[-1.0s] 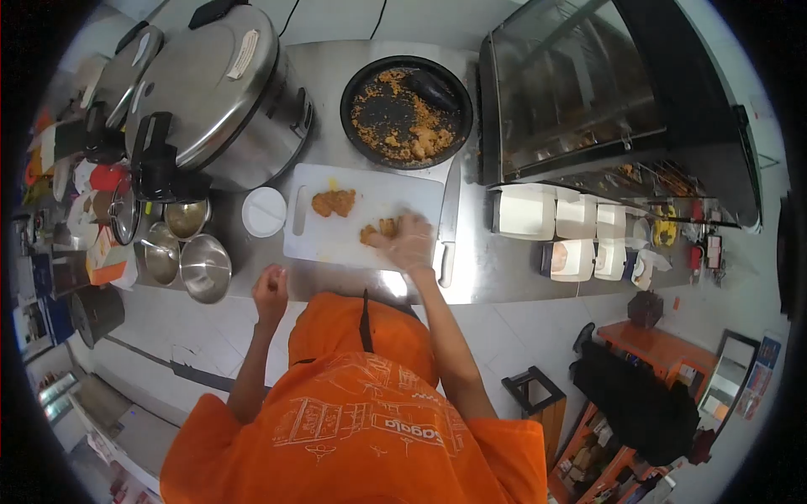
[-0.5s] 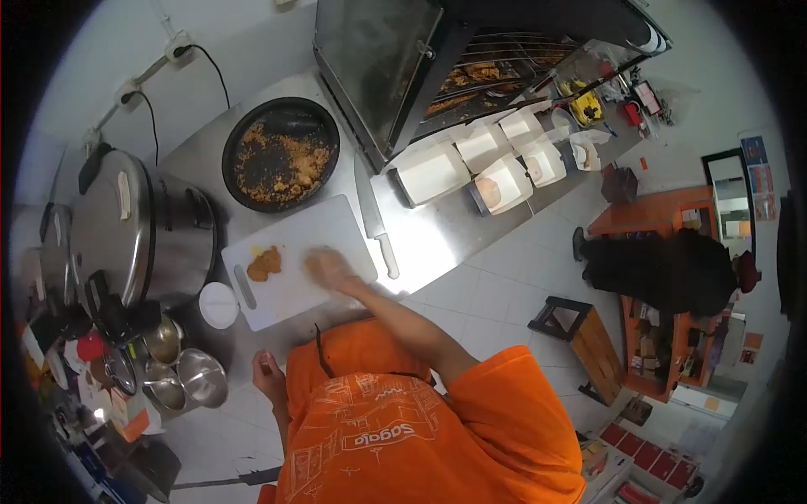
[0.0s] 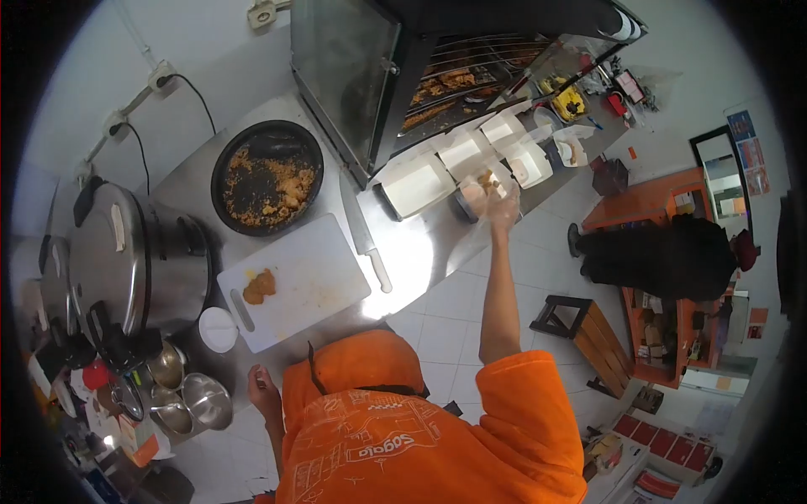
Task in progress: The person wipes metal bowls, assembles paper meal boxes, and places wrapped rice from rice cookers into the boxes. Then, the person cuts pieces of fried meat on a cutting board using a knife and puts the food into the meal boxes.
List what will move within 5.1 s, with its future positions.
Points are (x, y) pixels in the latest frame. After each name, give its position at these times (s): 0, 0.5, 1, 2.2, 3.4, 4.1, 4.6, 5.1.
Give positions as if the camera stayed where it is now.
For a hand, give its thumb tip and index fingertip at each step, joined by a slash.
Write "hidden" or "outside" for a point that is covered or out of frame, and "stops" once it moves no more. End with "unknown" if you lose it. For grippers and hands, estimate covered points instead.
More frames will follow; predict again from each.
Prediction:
white-handled kitchen knife: (366, 239) (366, 239) (362, 229) (314, 293) (314, 285) (326, 278) (327, 281) (328, 287)
clear plastic glove: (502, 203) (270, 297) (364, 274) (330, 319) (340, 313) (344, 306) (350, 309) (352, 313)
left hand: (263, 372)/(257, 367) (265, 384)/(259, 379) (265, 396)/(258, 392) (278, 248)/(276, 249) (288, 228)/(286, 239) (315, 227)/(309, 235) (308, 226)/(304, 243) (304, 230)/(302, 245)
right hand: (498, 186)/(510, 183) (270, 307)/(250, 301) (342, 272)/(341, 248) (314, 317)/(315, 307) (321, 308)/(321, 294) (329, 299)/(328, 292) (334, 304)/(330, 287) (334, 304)/(334, 291)

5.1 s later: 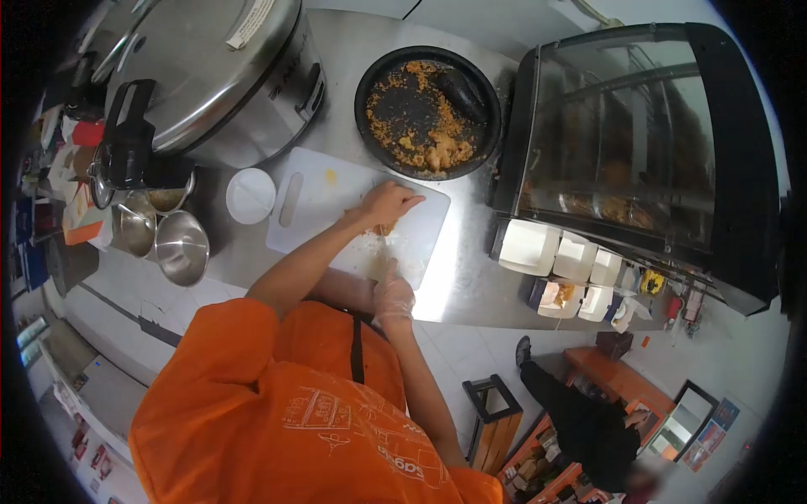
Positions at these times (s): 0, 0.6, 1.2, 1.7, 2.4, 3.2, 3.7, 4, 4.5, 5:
fried meat cutlet: (380, 228) (380, 228) (347, 218) (427, 252) (597, 300) stops
white-handled kitchen knife: (385, 249) (420, 245) (433, 258) stops
clear plastic glove: (393, 299) (437, 342) (379, 303) (506, 381) (642, 380) (473, 458) (209, 458) (229, 410) (454, 233) (423, 231)
left hand: (424, 197)/(406, 204) (297, 232)/(292, 241) (259, 298)/(262, 308) (272, 298)/(272, 306) (359, 322)/(352, 323) (368, 285)/(369, 281) (336, 246)/(339, 247) (376, 237)/(377, 208) (259, 360)/(266, 352) (154, 281)/(142, 263)
right hand: (385, 277)/(394, 266) (418, 275)/(429, 270) (342, 223)/(355, 215) (429, 256)/(435, 247) (585, 311)/(591, 310) (395, 329)/(394, 297) (360, 336)/(360, 304) (425, 291)/(462, 268) (482, 185)/(492, 184) (488, 202)/(496, 197)

